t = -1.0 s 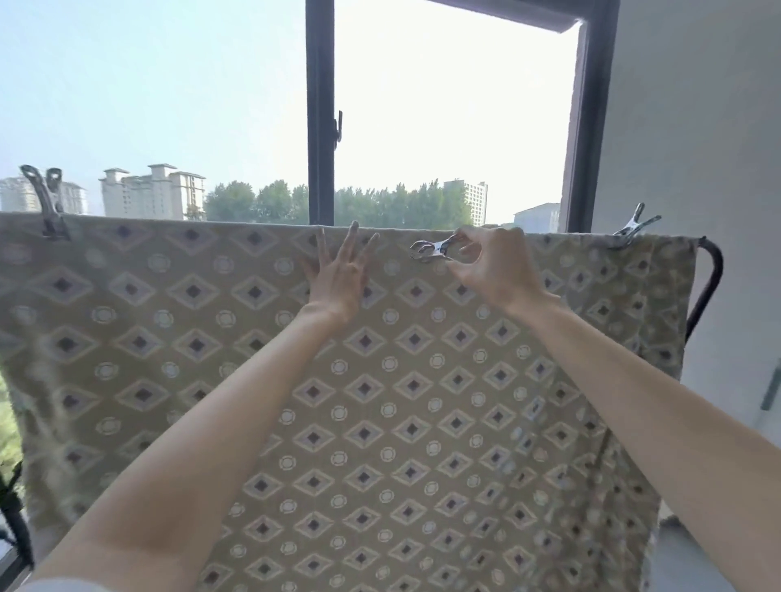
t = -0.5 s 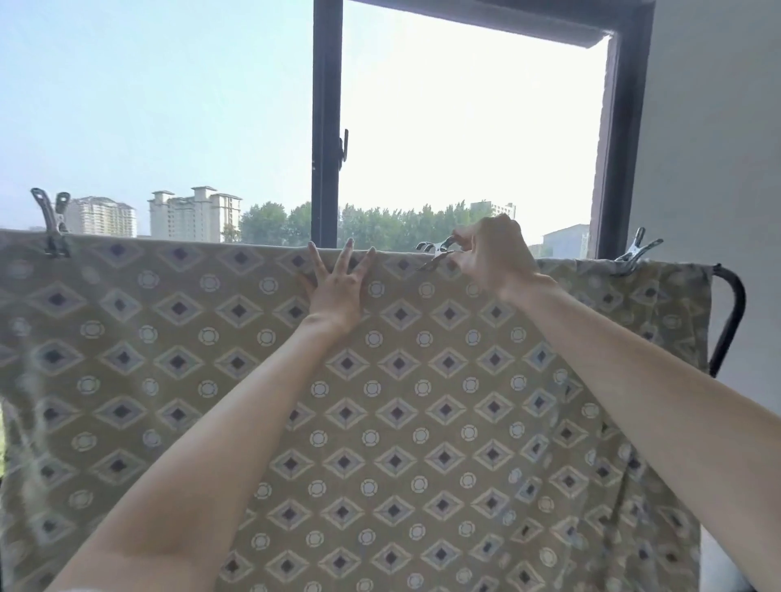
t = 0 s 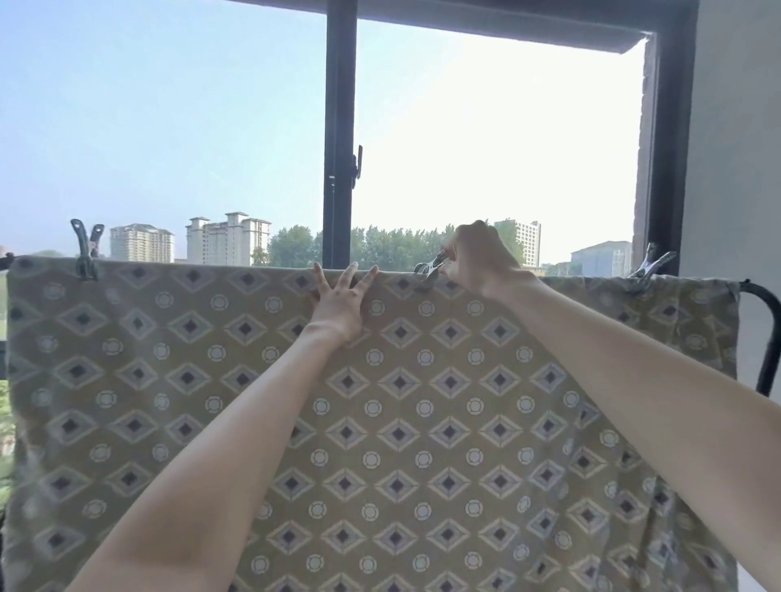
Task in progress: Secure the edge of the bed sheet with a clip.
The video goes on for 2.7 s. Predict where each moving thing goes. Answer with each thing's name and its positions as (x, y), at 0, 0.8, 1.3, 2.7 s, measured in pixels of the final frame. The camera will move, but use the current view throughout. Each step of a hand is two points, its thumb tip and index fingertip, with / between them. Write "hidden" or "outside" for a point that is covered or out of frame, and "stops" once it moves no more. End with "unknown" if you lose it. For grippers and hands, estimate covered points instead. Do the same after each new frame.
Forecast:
metal spring clip: (434, 265) (388, 276) (395, 273) (398, 269)
left hand: (337, 315)/(372, 264) (336, 299)/(354, 262) (331, 303)/(351, 260) (336, 297)/(354, 256)
right hand: (459, 267)/(460, 272) (391, 267)/(393, 260) (395, 257)/(391, 235) (400, 255)/(401, 236)

